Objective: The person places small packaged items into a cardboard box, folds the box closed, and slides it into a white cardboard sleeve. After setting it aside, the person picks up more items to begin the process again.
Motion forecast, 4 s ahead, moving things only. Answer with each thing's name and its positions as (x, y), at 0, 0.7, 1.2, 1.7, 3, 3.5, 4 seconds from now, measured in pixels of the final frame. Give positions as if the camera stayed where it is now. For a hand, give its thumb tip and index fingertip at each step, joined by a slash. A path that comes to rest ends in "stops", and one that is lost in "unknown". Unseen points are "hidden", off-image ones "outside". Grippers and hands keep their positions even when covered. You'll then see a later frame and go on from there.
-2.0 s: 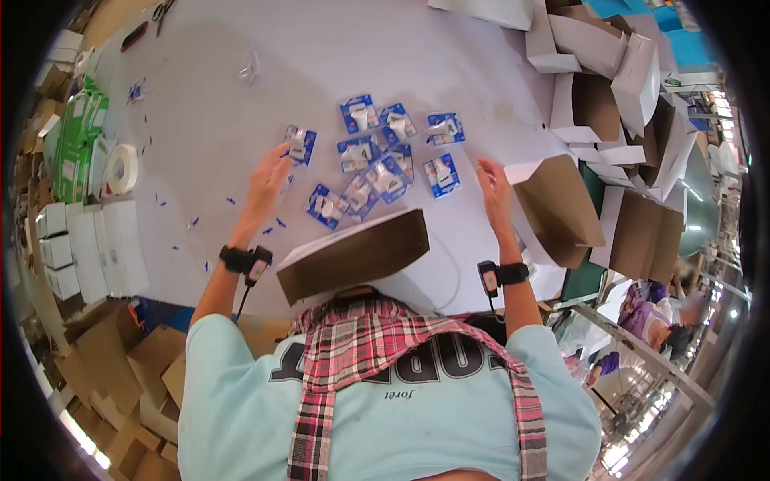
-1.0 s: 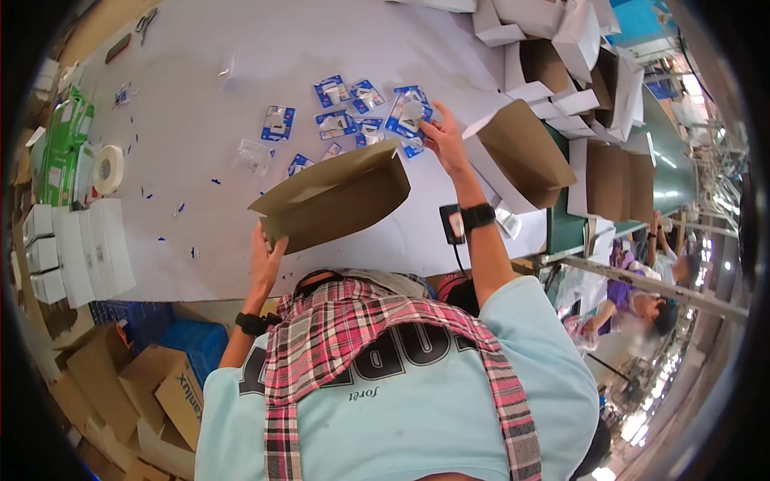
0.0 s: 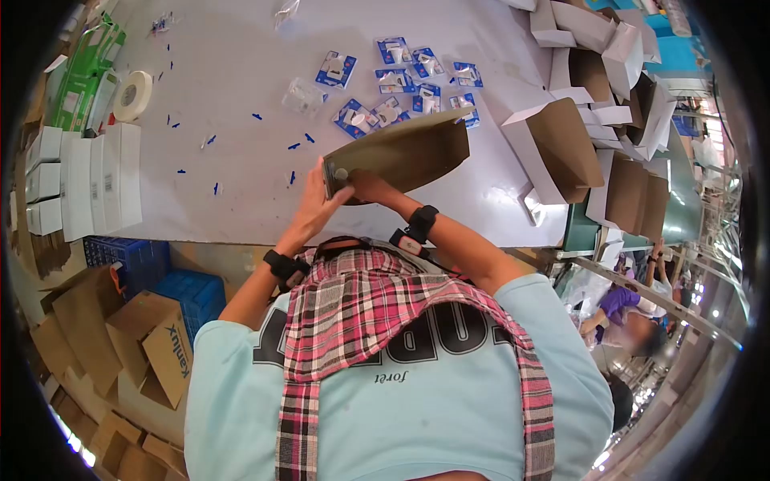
white cardboard box with brown interior: (397, 156) (353, 191) (353, 186) (361, 177) (372, 166) (370, 166) (365, 171)
blue blister pack: (337, 177) (294, 198) (293, 201) hidden (305, 185) hidden hidden
blue blister pack: (355, 118) (355, 118) (351, 127) (377, 172) (322, 181) stops
left hand: (341, 188)/(327, 157) (283, 215)/(279, 193) (286, 214)/(277, 192) (303, 197)/(293, 173) (307, 195)/(293, 169) (325, 206)/(331, 188) (318, 213)/(325, 196)
right hand: (337, 182)/(344, 182) (375, 105)/(375, 98) (369, 122)/(373, 117) (401, 133)/(387, 135) (328, 182)/(335, 171) (373, 186)/(364, 185) (395, 110)/(397, 105)

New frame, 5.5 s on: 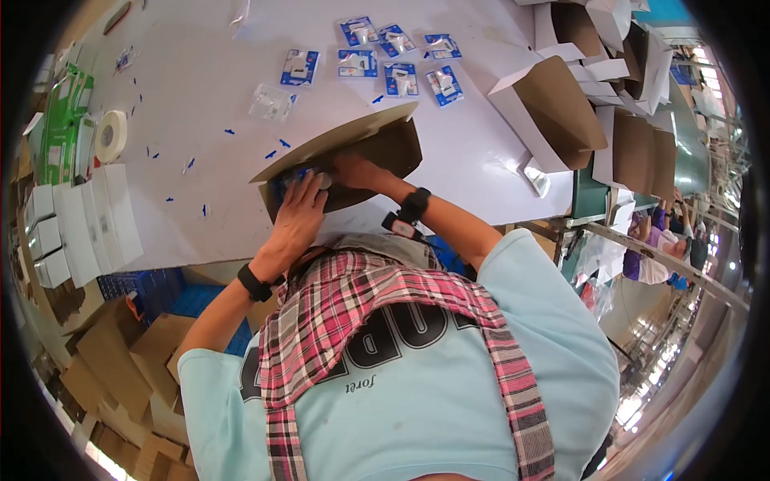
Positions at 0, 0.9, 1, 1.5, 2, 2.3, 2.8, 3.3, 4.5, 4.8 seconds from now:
blue blister pack: (401, 79) (410, 71) (427, 62) (338, 164) (316, 183) (324, 181) (329, 180) hidden hidden hidden
blue blister pack with pale back: (273, 102) (273, 102) (273, 102) (273, 102) (273, 102) (275, 103) (280, 228) (354, 197) (337, 169) (344, 172)
left hand: (321, 214)/(323, 192) (313, 214)/(316, 192) (315, 214)/(318, 192) (316, 217)/(317, 196) (225, 128)/(224, 116) (261, 109)/(254, 104) (242, 179)/(258, 170) (337, 181)/(332, 182) (329, 195)/(337, 179) (328, 201)/(337, 182)
right hand: (330, 174)/(331, 168) (409, 83)/(421, 74) (433, 77)/(436, 72) (338, 159)/(338, 145) (314, 176)/(319, 158) (323, 169)/(325, 152) (343, 169)/(340, 156) (356, 167)/(349, 168) (338, 173)/(335, 155) (440, 102)/(429, 94)

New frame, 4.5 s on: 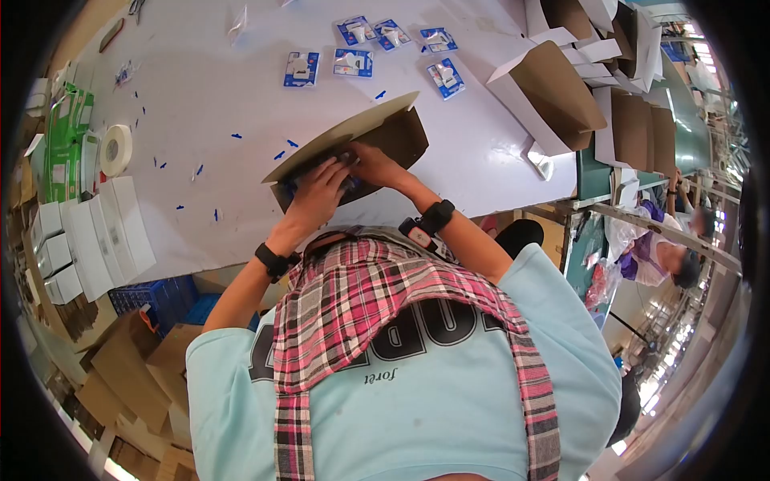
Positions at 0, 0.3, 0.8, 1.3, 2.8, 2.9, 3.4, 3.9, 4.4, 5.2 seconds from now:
white cardboard box with brown interior: (349, 159) (351, 160) (345, 162) (344, 164) (350, 165) (349, 164) (347, 163) (336, 169) (349, 162) (353, 164)
blue blister pack: (445, 78) (445, 78) (438, 78) (386, 155) (359, 162) (359, 162) (359, 162) (359, 162) hidden hidden
blue blister pack: (301, 69) (301, 69) (301, 69) (301, 69) (305, 69) (314, 70) (318, 69) (353, 108) (371, 157) (380, 147)
left hand: (339, 190)/(346, 174) (339, 196)/(346, 177) (333, 199)/(340, 179) (334, 198)/(342, 178) (292, 80)/(284, 70) (291, 81)/(288, 75) (309, 67)/(306, 63) (333, 80)/(347, 79) (357, 199)/(369, 169) (356, 192)/(372, 162)
right hand: (346, 169)/(342, 152) (441, 92)/(429, 85) (433, 72)/(450, 65) (390, 159)/(395, 122) (382, 163)/(389, 146) (390, 163)/(395, 147) (391, 174)/(391, 162) (366, 134)/(362, 95) (381, 158)/(387, 146) (469, 56)/(464, 55)

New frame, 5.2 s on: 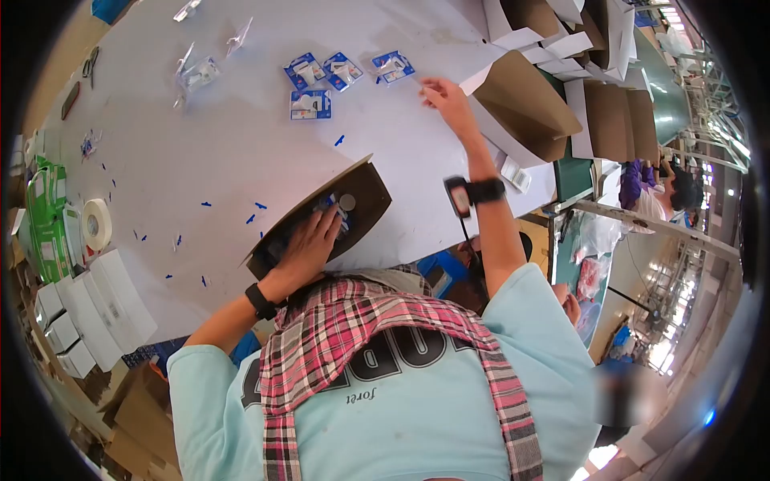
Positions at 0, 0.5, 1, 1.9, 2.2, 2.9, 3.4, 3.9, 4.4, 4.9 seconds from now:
white cardboard box with brown interior: (320, 221) (319, 227) (316, 226) (314, 218) (315, 220) (318, 227) (311, 229) (310, 227) (310, 224) (307, 212)
blue blister pack: (392, 67) (392, 67) (377, 52) (335, 209) (330, 220) (346, 202) hidden hidden hidden hidden
blue blister pack: (342, 71) (342, 71) (342, 71) (342, 71) (342, 71) (349, 77) (373, 229) (376, 202) (351, 191) (351, 184)
left hand: (327, 250)/(337, 219) (323, 250)/(333, 219) (326, 247)/(335, 221) (323, 245)/(334, 217) (329, 246)/(336, 215) (333, 253)/(335, 222) (363, 231)/(364, 210) (351, 232)/(354, 204) (346, 239)/(354, 212) (353, 228)/(357, 207)
right hand: (423, 88)/(418, 85) (407, 72)/(403, 74) (383, 59)/(386, 69) (346, 189)/(343, 185) (338, 191)/(343, 187) (350, 84)/(363, 76) (391, 247)/(374, 215) (399, 202)/(401, 193) (368, 186)/(370, 179) (365, 195)/(366, 181)

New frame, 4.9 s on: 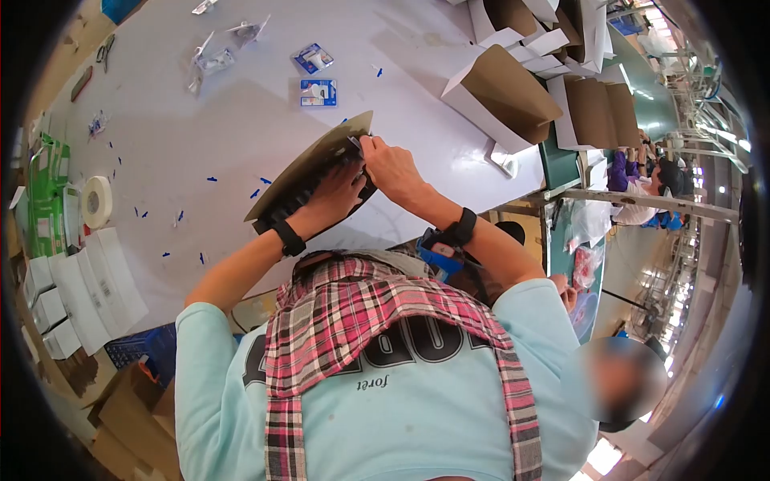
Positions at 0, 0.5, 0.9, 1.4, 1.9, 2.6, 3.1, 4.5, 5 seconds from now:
blue blister pack: (357, 152) (359, 171) (357, 172) (361, 167) (364, 167) (368, 168) hidden hidden hidden
blue blister pack: (318, 93) (318, 93) (318, 93) (318, 93) (315, 95) (358, 81) (382, 154) (368, 154) (361, 157)
left hand: (356, 201)/(361, 179) (355, 193)/(358, 184) (350, 191)/(354, 178) (350, 199)/(356, 170) (359, 208)/(371, 179) (363, 195)/(367, 186) (367, 190)/(367, 183) (346, 180)/(361, 169) (237, 236)/(231, 221)
right hand: (370, 161)/(370, 149) (364, 173)/(368, 163) (364, 188)/(363, 182) (367, 194)/(367, 181) (323, 86)/(305, 82) (367, 85)/(373, 63) (383, 169)/(399, 140) (373, 158)/(373, 138) (362, 175)/(360, 165)

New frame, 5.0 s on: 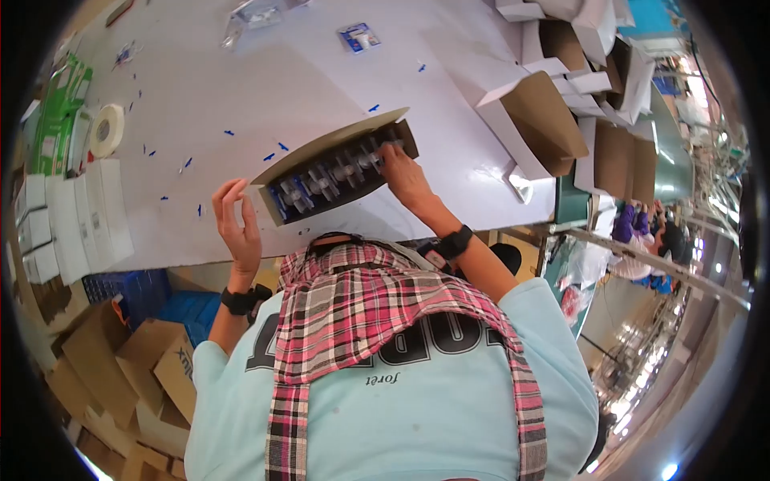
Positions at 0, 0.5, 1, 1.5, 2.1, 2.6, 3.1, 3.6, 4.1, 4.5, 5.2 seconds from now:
white cardboard box with brown interior: (337, 170) (338, 168) (335, 168) (352, 191) (354, 189) (358, 191) (374, 192) (375, 200) (370, 195) stops
left hand: (247, 197)/(244, 179) (261, 194)/(260, 180) (276, 178)/(276, 164) (300, 183)/(302, 170) (282, 185)/(289, 178) (301, 195)/(304, 182) (314, 188)/(324, 173) (333, 190)/(331, 179) (333, 176)/(326, 175) (330, 182)/(330, 177) (322, 183)/(329, 179)
right hand: (385, 165)/(386, 154) (413, 131)/(406, 119) (390, 133)/(377, 128) (401, 171)/(390, 164) (402, 167)/(394, 163) (419, 173)/(406, 168) (400, 182)/(394, 169) (396, 178)/(396, 176) (401, 178)/(400, 174) (402, 177)/(401, 174) (408, 179)/(404, 179)

